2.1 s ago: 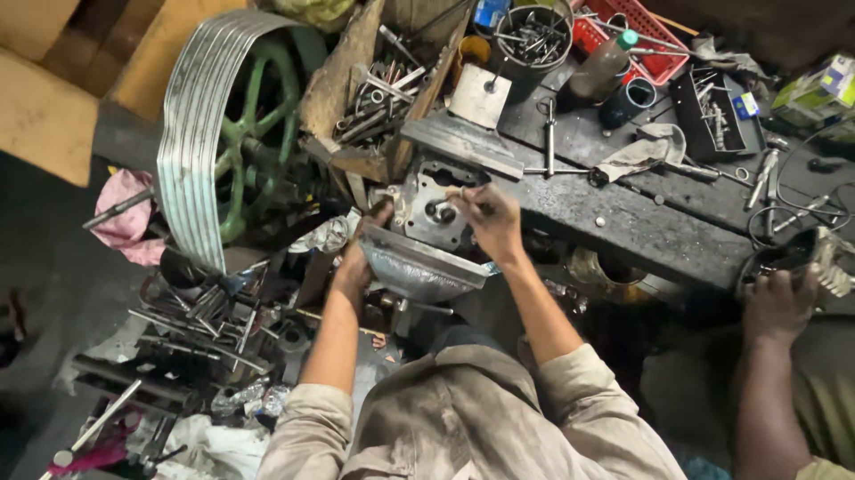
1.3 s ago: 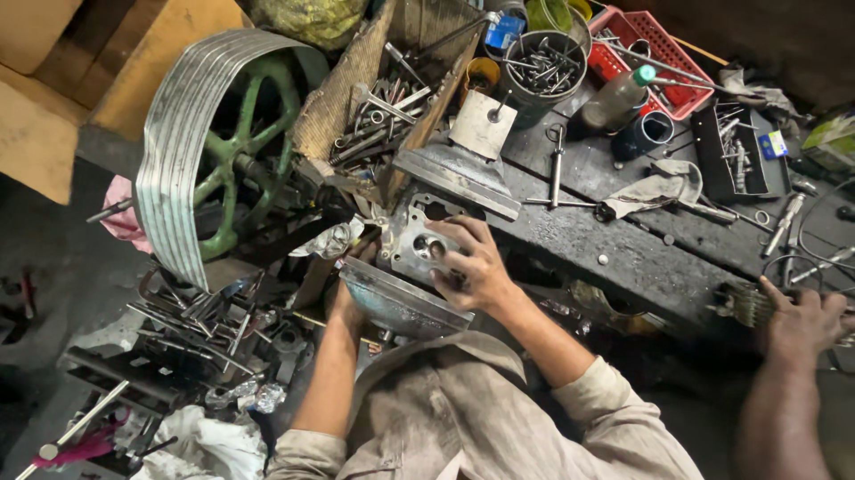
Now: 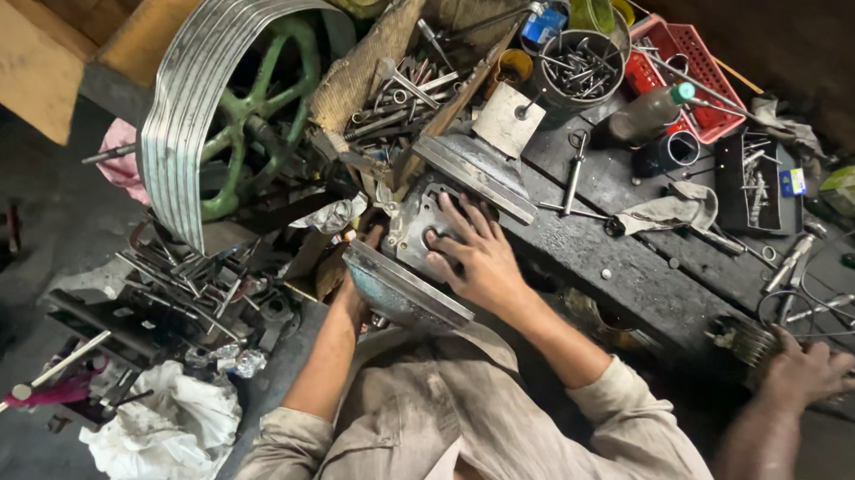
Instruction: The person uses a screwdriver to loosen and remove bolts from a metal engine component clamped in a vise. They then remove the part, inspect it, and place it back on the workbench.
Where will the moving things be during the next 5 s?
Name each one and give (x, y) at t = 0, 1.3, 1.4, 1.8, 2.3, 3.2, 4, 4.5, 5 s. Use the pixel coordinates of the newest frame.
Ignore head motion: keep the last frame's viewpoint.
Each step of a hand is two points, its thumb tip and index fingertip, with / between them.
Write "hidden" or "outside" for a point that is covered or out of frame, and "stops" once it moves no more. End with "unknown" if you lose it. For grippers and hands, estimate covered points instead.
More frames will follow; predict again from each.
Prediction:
small engine valve: (432, 239) (429, 237) (430, 241) (434, 239) (430, 238) (442, 239) (439, 237) (435, 240) (445, 251)
left hand: (372, 238)/(389, 236) (370, 230)/(393, 231) (370, 234)/(389, 226) (375, 233)/(385, 219) (367, 229)/(388, 221) (371, 234)/(386, 225) (371, 236)/(385, 222) (377, 233)/(396, 227) (387, 231)/(392, 216)
right hand: (437, 260)/(435, 243) (440, 266)/(427, 241) (441, 264)/(430, 239) (446, 268)/(438, 243) (444, 250)/(432, 229) (474, 257)/(466, 230) (457, 266)/(443, 225) (475, 262)/(453, 242) (486, 281)/(496, 242)

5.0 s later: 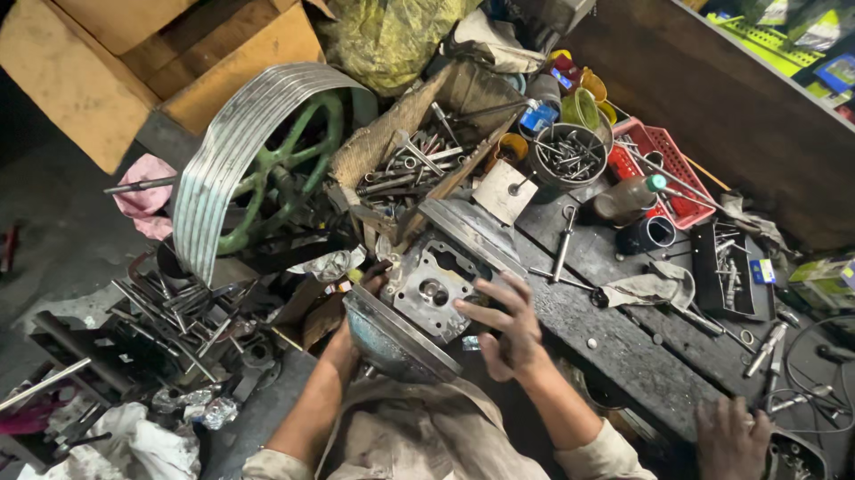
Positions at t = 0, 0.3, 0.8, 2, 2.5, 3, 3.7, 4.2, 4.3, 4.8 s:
steel vise handle bar: hidden hidden hidden hidden hidden hidden (390, 372) (393, 404) (385, 401) (397, 398)
left hand: (383, 279)/(389, 266) (382, 277)/(387, 262) (387, 278)/(394, 266) (377, 278)/(383, 264) (382, 279)/(397, 273) (340, 328)/(335, 319) (435, 404)/(429, 389) (458, 455)/(447, 443) (392, 396)/(381, 403) (410, 399)/(428, 382)
right hand: (474, 330)/(487, 292) (458, 322)/(448, 282) (460, 311)/(453, 268) (464, 302)/(454, 274) (460, 314)/(456, 278) (482, 306)/(495, 290) (441, 290)/(479, 281) (435, 297)/(469, 283) stops

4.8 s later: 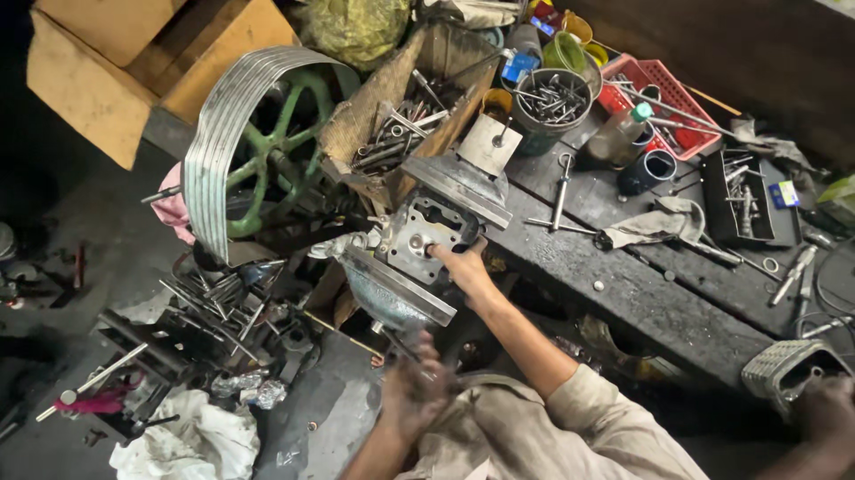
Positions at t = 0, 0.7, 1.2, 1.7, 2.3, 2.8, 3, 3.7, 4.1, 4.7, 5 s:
finned metal cylinder head: (427, 236) (437, 237) (440, 253) (497, 286) (511, 419) (531, 353) (529, 354) (523, 342) (523, 348) (534, 364) (522, 342)
steel vise handle bar: (399, 347) (344, 296) (343, 333) (353, 326) hidden hidden hidden hidden hidden hidden hidden
left hand: (411, 347)/(428, 330) (356, 300)/(360, 295) (366, 351)/(362, 319) (362, 328)/(358, 318) (476, 445)/(503, 358) (442, 328)/(436, 264) (432, 302)/(431, 251) (442, 290)/(428, 241) (439, 296)/(426, 251) (436, 370)/(452, 269) (442, 329)/(442, 256)
right hand: (430, 250)/(464, 235) (445, 258)/(469, 245) (452, 266)/(468, 253) (519, 298)/(502, 285) (745, 283)/(724, 275) (563, 449)/(667, 309) (529, 425)/(698, 348) (571, 430)/(683, 277) (522, 422)/(651, 337) (559, 440)/(668, 285) (558, 411)/(610, 240)

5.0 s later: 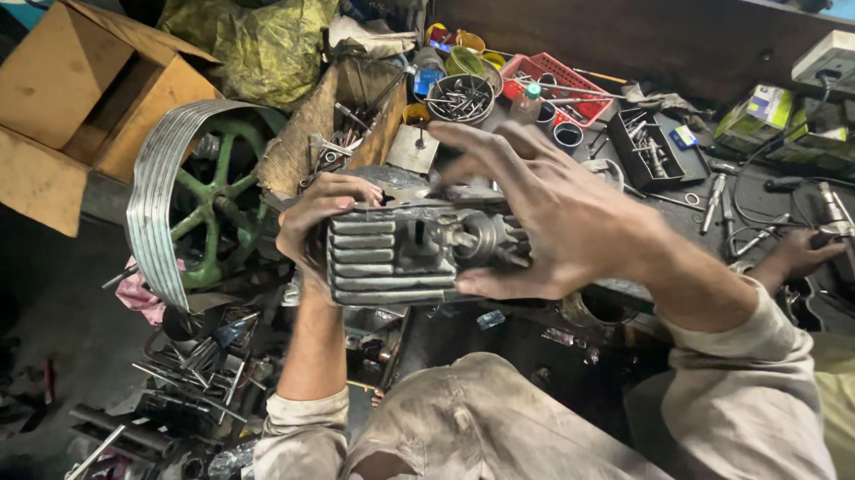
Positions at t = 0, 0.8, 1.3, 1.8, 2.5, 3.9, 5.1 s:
finned metal cylinder head: (425, 249) (515, 209) (617, 148) (635, 148) (602, 155) (568, 184) (490, 343)
left hand: (358, 259)/(343, 201) (477, 275)/(462, 135) (572, 176)/(657, 56) (551, 245)/(670, 17) (553, 201)/(605, 69) (542, 278)/(585, 74) (439, 315)/(468, 308)
right hand: (469, 295)/(445, 133) (610, 292)/(620, 142) (700, 256)/(697, 123) (708, 245)/(730, 82) (669, 249)/(701, 92) (652, 261)/(655, 109) (548, 358)/(546, 296)

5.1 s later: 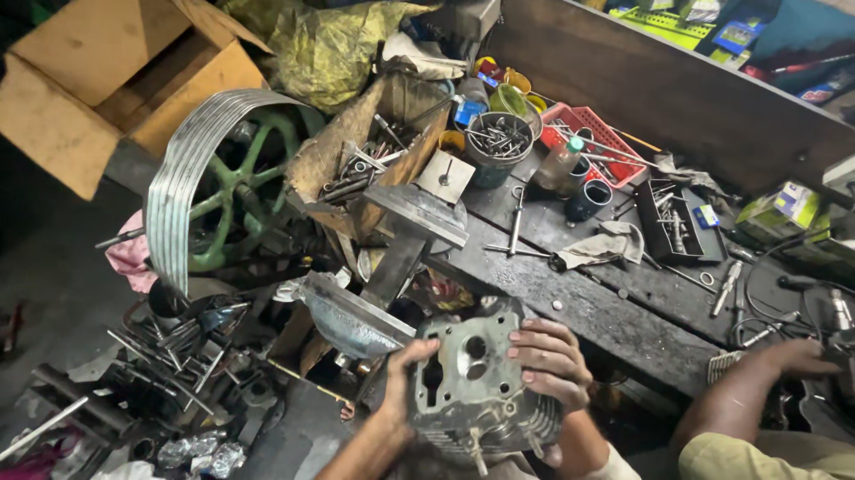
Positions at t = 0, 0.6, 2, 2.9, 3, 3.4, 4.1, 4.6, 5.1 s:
finned metal cylinder head: (478, 380) (490, 316) (399, 262) stops
steel vise handle bar: hidden hidden (349, 365) (375, 364) (376, 365) (353, 358) (384, 368) (352, 351) (311, 323)
left hand: (432, 338)/(461, 336) (461, 354)/(434, 306) (330, 361)/(357, 354) (456, 394)/(461, 389) (436, 387)/(436, 379) (357, 321)/(369, 316) (466, 418)/(469, 408) (381, 332)/(388, 327) (252, 275)/(283, 269)
right hand: (537, 411)/(547, 348) (536, 355)/(513, 323) (433, 271)/(429, 262) (432, 273)/(432, 266) (433, 273)/(433, 266) (428, 270)/(432, 263) (425, 268)/(431, 263) (427, 263)/(424, 258) (442, 258)/(429, 266)

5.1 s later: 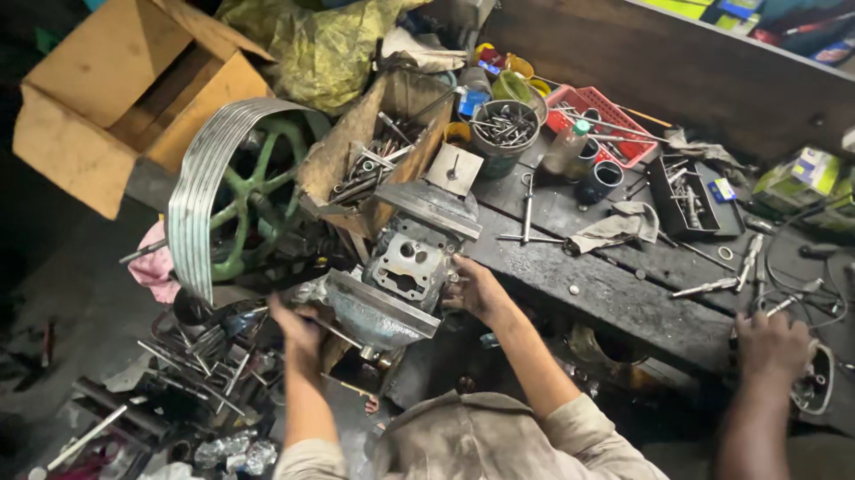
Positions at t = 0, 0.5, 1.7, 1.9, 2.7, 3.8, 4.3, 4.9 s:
steel vise handle bar: (333, 331) (392, 368) (407, 364) (404, 358) (404, 337) hidden hidden hidden
left hand: (270, 284)/(301, 276) (473, 403)/(477, 404) (360, 262)/(361, 257) (361, 261)/(362, 255) (404, 252)/(404, 244) (382, 194)/(383, 199) (378, 260)/(380, 252) (377, 364)/(367, 350)
right hand: (457, 255)/(445, 263) (456, 258)/(440, 267) (424, 396)/(414, 380) (424, 399)/(397, 380) (480, 271)/(469, 274) (478, 263)/(488, 252) (490, 166)/(495, 169) (498, 130)/(498, 125)

